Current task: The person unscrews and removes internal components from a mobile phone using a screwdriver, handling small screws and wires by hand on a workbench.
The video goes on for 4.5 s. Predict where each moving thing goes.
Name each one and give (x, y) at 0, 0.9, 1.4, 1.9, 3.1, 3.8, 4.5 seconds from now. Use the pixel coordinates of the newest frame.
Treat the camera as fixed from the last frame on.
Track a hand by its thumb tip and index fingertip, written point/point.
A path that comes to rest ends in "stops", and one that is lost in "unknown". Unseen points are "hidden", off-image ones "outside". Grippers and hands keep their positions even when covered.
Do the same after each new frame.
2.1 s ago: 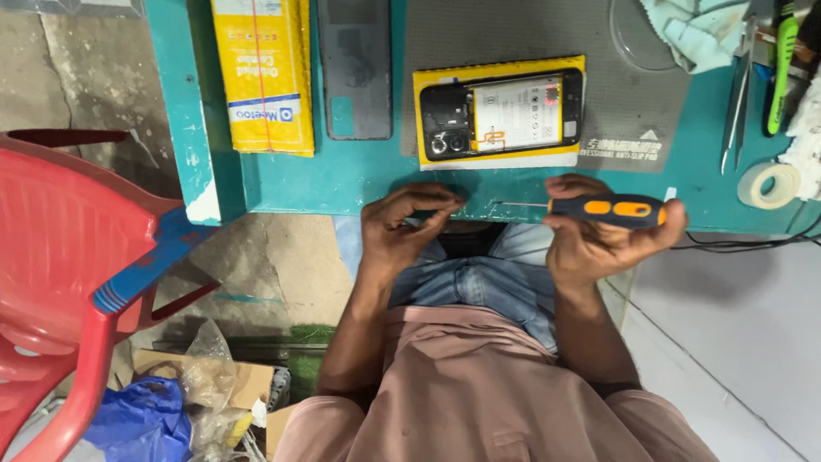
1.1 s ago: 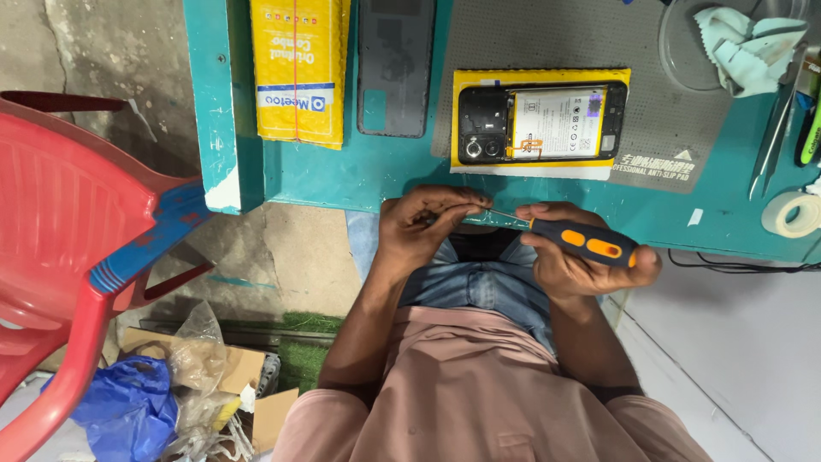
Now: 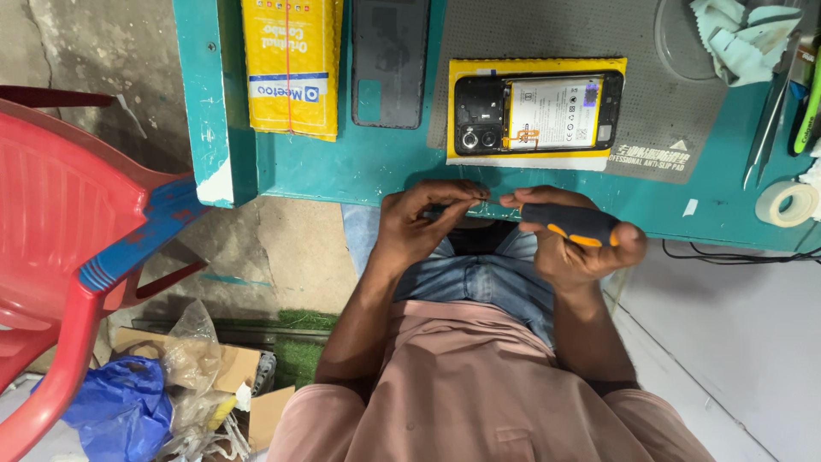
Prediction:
black and orange screwdriver: (566, 222) (638, 224) (646, 212) (722, 160) (726, 58) (704, 38) (650, 116)
left hand: (471, 205)/(466, 193) (549, 196)/(561, 192) (559, 190)/(562, 194) (573, 159)/(606, 138) (594, 80)/(608, 67) (478, 157)/(463, 101) (485, 205)/(458, 147)
right hand: (533, 216)/(618, 228) (589, 207)/(713, 240) (600, 197)/(713, 226) (666, 151)/(809, 177) (661, 67)/(811, 33) (638, 64)/(761, 12) (615, 137)/(686, 99)

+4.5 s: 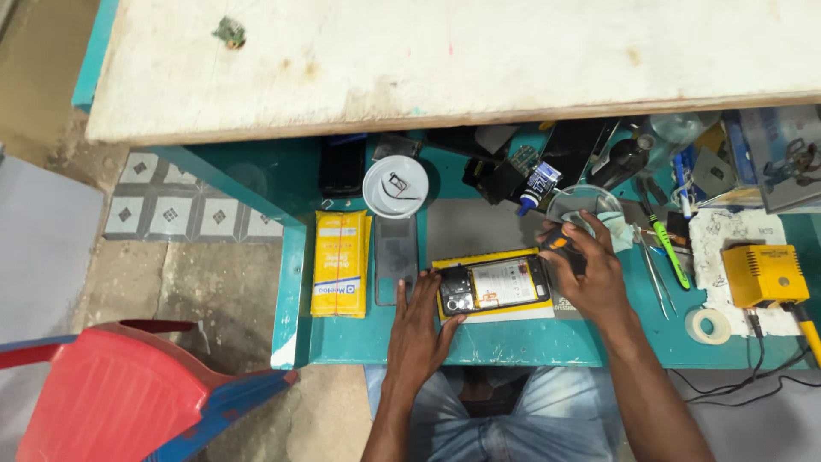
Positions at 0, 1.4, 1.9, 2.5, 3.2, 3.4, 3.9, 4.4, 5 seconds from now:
black and orange screwdriver: (555, 239) (557, 173) (564, 173) (560, 171) stops
left hand: (463, 317)/(434, 275) (446, 257)/(409, 211) (448, 258)/(409, 212) (447, 258)/(410, 212) (447, 258)/(409, 212) (446, 259)/(408, 211) (444, 255)/(408, 210) (357, 200)/(359, 191) (334, 183)/(341, 183)
right hand: (542, 255)/(568, 226) (539, 194)/(565, 163) (524, 193)/(574, 153) (538, 199)/(566, 160) (524, 191)/(578, 143) (538, 192)/(568, 151) (531, 182)/(571, 148) (540, 181)/(574, 154) (539, 179)/(581, 153)

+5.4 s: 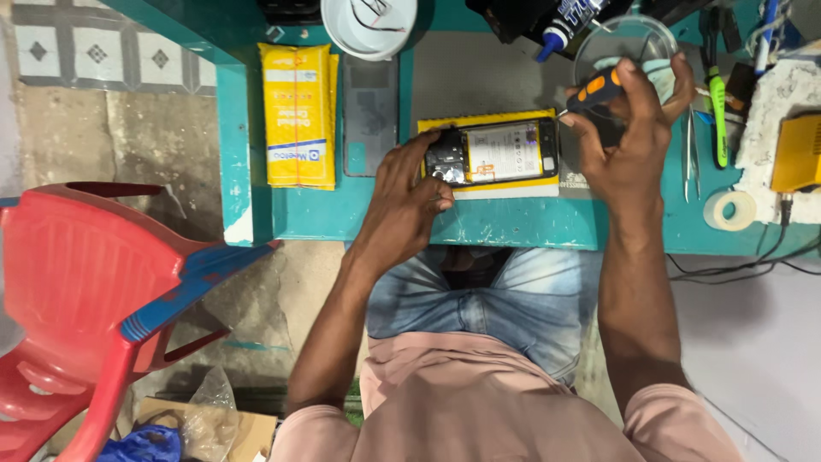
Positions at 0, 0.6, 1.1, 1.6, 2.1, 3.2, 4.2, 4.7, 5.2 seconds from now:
black and orange screwdriver: (594, 91) (597, 82) (742, 165) (615, 294) (603, 308) (554, 242) (491, 112) (521, 170) (495, 266)
left hand: (440, 201)/(441, 199) (455, 203)/(451, 199) (461, 250)/(458, 245) (485, 270)/(475, 268) (494, 257)/(475, 253) (490, 252)/(484, 255) (404, 169)/(414, 140) (435, 217)/(443, 203) (463, 244)/(463, 257)
right hand: (572, 111)/(624, 62) (571, 117)/(627, 60) (650, 173)/(789, 152) (573, 282)/(687, 293) (687, 339)/(584, 297) (519, 249)/(591, 238) (468, 134)/(520, 92) (499, 180)/(558, 150) (512, 294)/(488, 234)

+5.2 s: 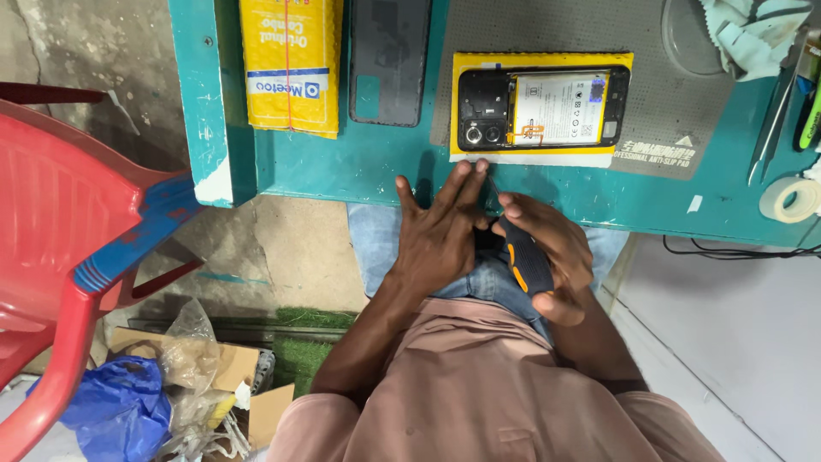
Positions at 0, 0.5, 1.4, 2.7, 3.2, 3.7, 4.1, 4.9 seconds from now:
black and orange screwdriver: (523, 253) (517, 232) (529, 222) (544, 209) (541, 211) (536, 208) (542, 210) (569, 211)
left hand: (475, 206)/(474, 221) (478, 206)/(479, 197) (474, 209)/(480, 207) (463, 200)/(469, 203) (460, 201)/(469, 205) (461, 200)/(467, 205) (450, 194)/(458, 196) (463, 186)/(463, 176)
right hand: (543, 291)/(517, 209) (537, 268)/(512, 188) (542, 245)/(524, 185) (515, 188)/(566, 213) (513, 185)/(565, 225) (511, 182)/(560, 218) (515, 188)/(565, 224) (534, 188)/(605, 234)

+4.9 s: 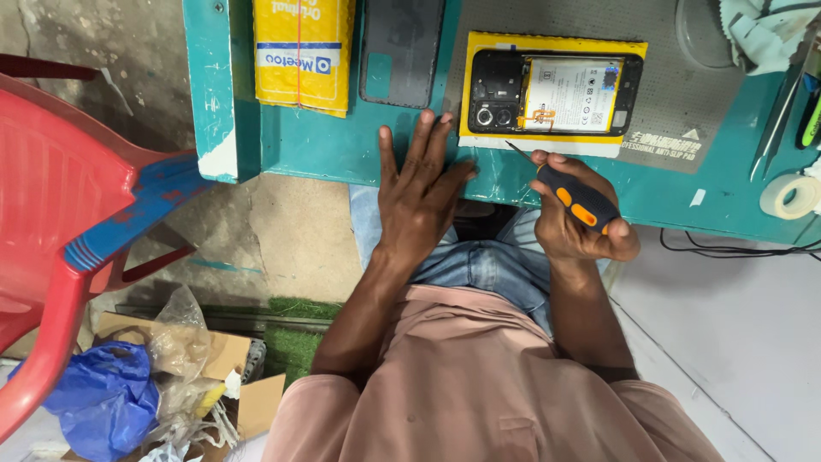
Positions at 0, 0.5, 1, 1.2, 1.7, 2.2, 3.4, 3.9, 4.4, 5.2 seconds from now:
black and orange screwdriver: (573, 196) (597, 280) (578, 276) (578, 275) (620, 223) (600, 168) (555, 152) stops
left hand: (467, 174)/(467, 164) (478, 189)/(492, 192) (482, 185)/(503, 192) (483, 182)/(506, 189) (499, 161)/(511, 161) (457, 138)/(503, 132) (450, 128)/(492, 120) (441, 126)/(491, 122) (435, 125)/(485, 114) (488, 129)/(478, 96)
right hand: (538, 177)/(610, 215) (585, 291)/(601, 221) (649, 338)/(562, 234) (648, 333)/(560, 231) (569, 197)/(707, 247) (551, 164)/(663, 176) (522, 150)/(591, 163) stops

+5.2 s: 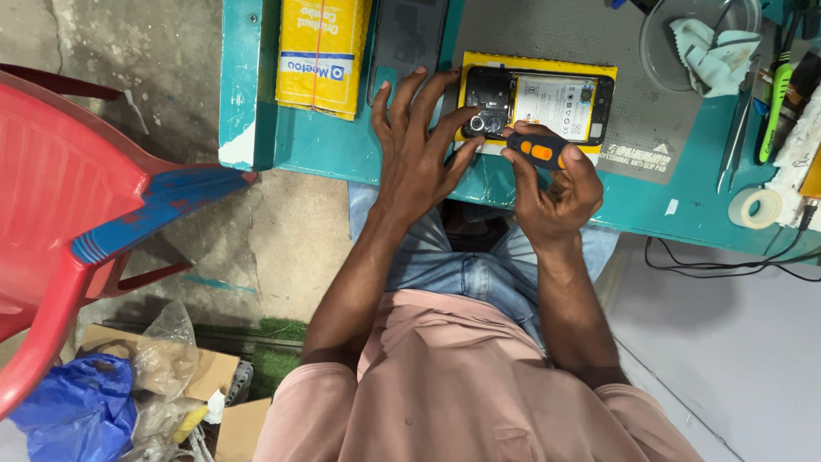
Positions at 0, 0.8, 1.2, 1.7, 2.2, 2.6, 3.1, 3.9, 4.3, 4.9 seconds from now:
black and orange screwdriver: (536, 149) (543, 148) (543, 149) (543, 150) (542, 149) (543, 151) (543, 155) (567, 162) (587, 214) (593, 248)
left hand: (481, 141)/(472, 110) (485, 141)/(465, 98) (484, 144)/(466, 99) (481, 141)/(468, 100) (484, 143)/(470, 101) (487, 144)/(471, 99) (486, 144)/(470, 99) (482, 145)/(482, 140) (479, 173)/(477, 166) (489, 186)/(497, 184)
right hand: (510, 152)/(567, 146) (511, 151)/(576, 143) (510, 152)/(577, 144) (512, 151)/(576, 146) (511, 152)/(574, 144) (510, 152)/(575, 148) (512, 154)/(575, 153) (530, 160)/(604, 160) (544, 204)/(641, 222) (544, 225)/(650, 265)

